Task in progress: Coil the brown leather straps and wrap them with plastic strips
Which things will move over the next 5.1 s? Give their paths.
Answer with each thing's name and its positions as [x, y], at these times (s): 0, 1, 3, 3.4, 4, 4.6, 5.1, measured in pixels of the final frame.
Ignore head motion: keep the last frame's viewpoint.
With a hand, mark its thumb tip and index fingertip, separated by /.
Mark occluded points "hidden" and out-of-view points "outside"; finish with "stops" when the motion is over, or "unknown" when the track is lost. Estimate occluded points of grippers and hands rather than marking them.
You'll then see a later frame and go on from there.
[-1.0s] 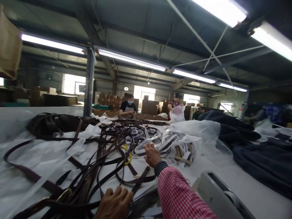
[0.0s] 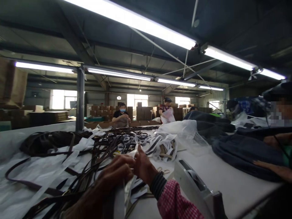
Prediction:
brown leather strap in a translucent plastic sleeve: [131, 170] [183, 121] outside outside outside outside outside
left hand: [126, 178]/[127, 184] [219, 126]/[220, 106] outside outside outside outside outside
right hand: [139, 143]/[128, 155] [210, 99]/[204, 111] unknown

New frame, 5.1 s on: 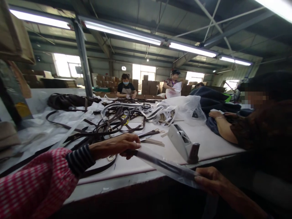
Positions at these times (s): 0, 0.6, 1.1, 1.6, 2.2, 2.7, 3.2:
brown leather strap in a translucent plastic sleeve: [168, 168] [166, 171] [164, 152] [161, 152] [151, 157] [154, 145] [141, 149]
left hand: [144, 146]/[139, 150] [146, 157]/[135, 162] [160, 147]/[154, 157] [150, 172]/[151, 183] [126, 154]/[125, 156] [143, 169]/[144, 179] [149, 132]/[149, 131]
right hand: [193, 176]/[204, 188] [193, 178]/[201, 192] [175, 154]/[167, 145] [175, 147]/[166, 141] [159, 161]/[160, 164] [166, 138]/[162, 136] [135, 150]/[132, 158]

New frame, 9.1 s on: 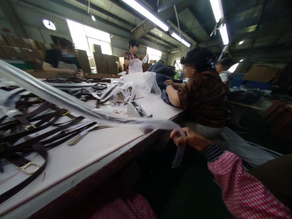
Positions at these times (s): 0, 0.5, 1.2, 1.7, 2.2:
brown leather strap in a translucent plastic sleeve: [109, 119] [129, 139] [119, 131] [130, 113] [131, 116]
right hand: [178, 142]/[174, 139] [118, 155]/[111, 157] [144, 136]/[128, 146] [147, 121]/[141, 119] [148, 113]/[141, 109]

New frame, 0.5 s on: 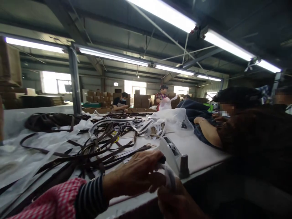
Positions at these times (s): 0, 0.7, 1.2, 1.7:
brown leather strap in a translucent plastic sleeve: [169, 176] [162, 166] [170, 152] [171, 154]
left hand: [165, 178]/[162, 168] [149, 149]/[139, 157] [162, 137]/[151, 154] [164, 164]/[163, 178]
right hand: [161, 191]/[152, 193] [183, 178]/[166, 186] [185, 162]/[178, 158] [185, 154]/[178, 148]

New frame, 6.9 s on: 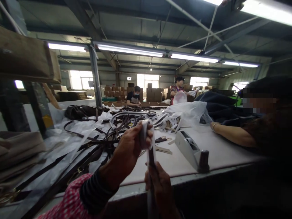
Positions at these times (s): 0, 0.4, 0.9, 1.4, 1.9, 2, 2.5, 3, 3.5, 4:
brown leather strap in a translucent plastic sleeve: [148, 139] [150, 148] [148, 162] [153, 169] [151, 163] [151, 161] [148, 164] [150, 160] [148, 157] [137, 152]
left hand: [146, 120]/[151, 124] [155, 156]/[151, 158] [151, 169]/[144, 168] [155, 180]/[153, 171] [152, 172]/[151, 168] [151, 169]/[150, 167] [143, 171]/[148, 167] [149, 166]/[152, 166] [149, 163]/[148, 164] [141, 145]/[137, 154]
right hand: [150, 165]/[145, 169] [154, 161]/[150, 162] [160, 162]/[160, 165] [156, 170]/[152, 166] [151, 170]/[155, 169] [150, 169]/[154, 169] [154, 167]/[152, 163] [152, 167]/[149, 164] [168, 143]/[167, 144] [167, 145]/[168, 142]

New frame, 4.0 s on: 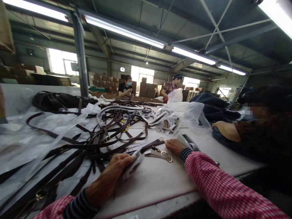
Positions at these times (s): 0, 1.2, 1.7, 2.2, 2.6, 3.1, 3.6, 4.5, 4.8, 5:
brown leather strap in a translucent plastic sleeve: [133, 165] hidden [156, 166] [155, 168] [153, 173] [159, 176] [158, 179] stops

